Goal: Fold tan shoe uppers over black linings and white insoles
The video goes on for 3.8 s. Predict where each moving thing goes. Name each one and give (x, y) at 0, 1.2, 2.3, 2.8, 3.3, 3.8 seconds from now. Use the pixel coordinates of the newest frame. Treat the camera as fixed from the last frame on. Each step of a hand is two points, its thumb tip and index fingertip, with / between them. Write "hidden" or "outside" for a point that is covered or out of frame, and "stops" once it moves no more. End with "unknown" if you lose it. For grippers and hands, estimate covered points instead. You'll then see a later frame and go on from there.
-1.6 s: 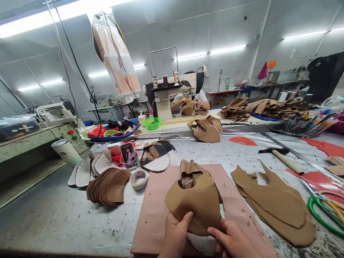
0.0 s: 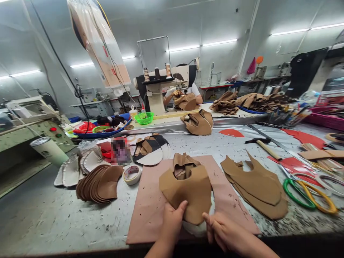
tan shoe upper: (188, 193) (191, 199) (187, 192) (184, 196) (178, 192) (178, 192)
left hand: (188, 201)/(185, 195) (191, 210)/(183, 221) (226, 233)/(208, 191) (219, 234)/(211, 201) (209, 199)/(206, 181) (211, 198)/(207, 186)
right hand: (202, 210)/(214, 246) (205, 215)/(201, 204) (205, 181)/(208, 181) (208, 183)/(203, 181) (207, 180)/(203, 177) (193, 171)/(185, 171)

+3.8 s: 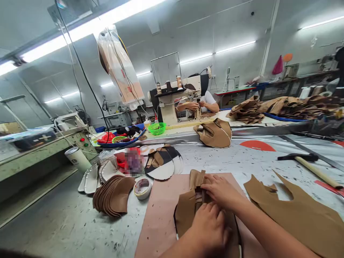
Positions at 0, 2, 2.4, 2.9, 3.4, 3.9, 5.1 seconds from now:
tan shoe upper: (191, 214) (197, 228) (210, 243) (212, 243) (210, 238) (212, 236) (205, 234)
right hand: (209, 191)/(200, 189) (188, 217)/(181, 213) (185, 212)/(182, 212) (198, 194)/(191, 196) (199, 194)/(195, 192) (199, 192)/(196, 191) (198, 189)/(194, 189)

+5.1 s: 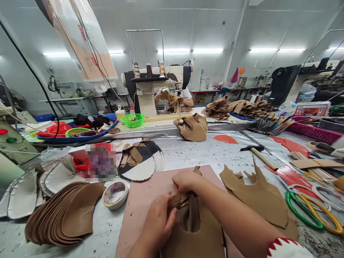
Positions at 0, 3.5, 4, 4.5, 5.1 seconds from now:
tan shoe upper: (193, 240) hidden (189, 135) stops
black lining with tan straps: (137, 161) hidden hidden (199, 212) (199, 212)
white toe insole piece: hidden hidden hidden outside (200, 249)

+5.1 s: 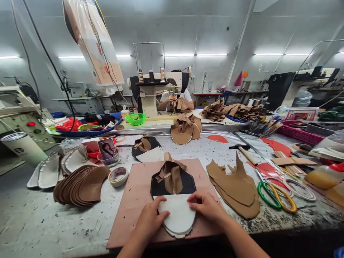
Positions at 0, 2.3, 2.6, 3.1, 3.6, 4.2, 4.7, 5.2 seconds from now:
tan shoe upper: (238, 186) (187, 215) (176, 207) (176, 209) (177, 208) (167, 199) (163, 193) (178, 204)
white toe insole piece: (178, 214) (187, 198) hidden hidden hidden hidden hidden hidden
left hand: (165, 212)/(166, 201) (168, 207)/(172, 202) (165, 194)/(164, 189) (162, 200)/(164, 194) (162, 198)/(160, 183) (196, 211)/(190, 199) (192, 196)/(187, 179) (190, 191)/(185, 179)
right hand: (190, 206)/(187, 202) (204, 212)/(193, 205) (187, 197)/(180, 191) (188, 205)/(183, 198) (189, 206)/(183, 189) (191, 182)/(188, 178) (189, 178)/(189, 178) (190, 187)/(184, 181)

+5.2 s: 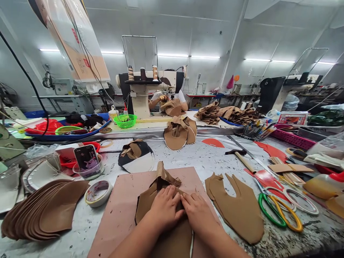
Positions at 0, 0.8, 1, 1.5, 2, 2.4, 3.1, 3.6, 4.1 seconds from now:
tan shoe upper: (172, 233) (155, 225) (173, 243) (175, 253) (175, 250) (174, 247) (177, 236) stops
left hand: (186, 213)/(180, 196) outside/(198, 228) outside/(174, 231) outside/(159, 234) (160, 252)/(153, 223) (158, 253)/(153, 219) (159, 243)/(158, 214) (172, 237)/(159, 204) (176, 236)/(160, 204)
right hand: (187, 206)/(179, 198) (167, 203)/(156, 200) (155, 209)/(150, 212) (150, 213)/(145, 213) (155, 207)/(149, 208) (158, 204)/(153, 200) (163, 193)/(160, 189) (162, 194)/(162, 192) (157, 196)/(161, 192)

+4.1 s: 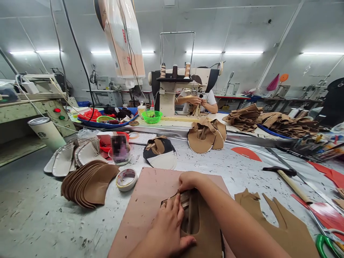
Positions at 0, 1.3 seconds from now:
tan shoe upper: (202, 242) (191, 244)
left hand: (200, 242)/(183, 202) (175, 199)/(173, 202)

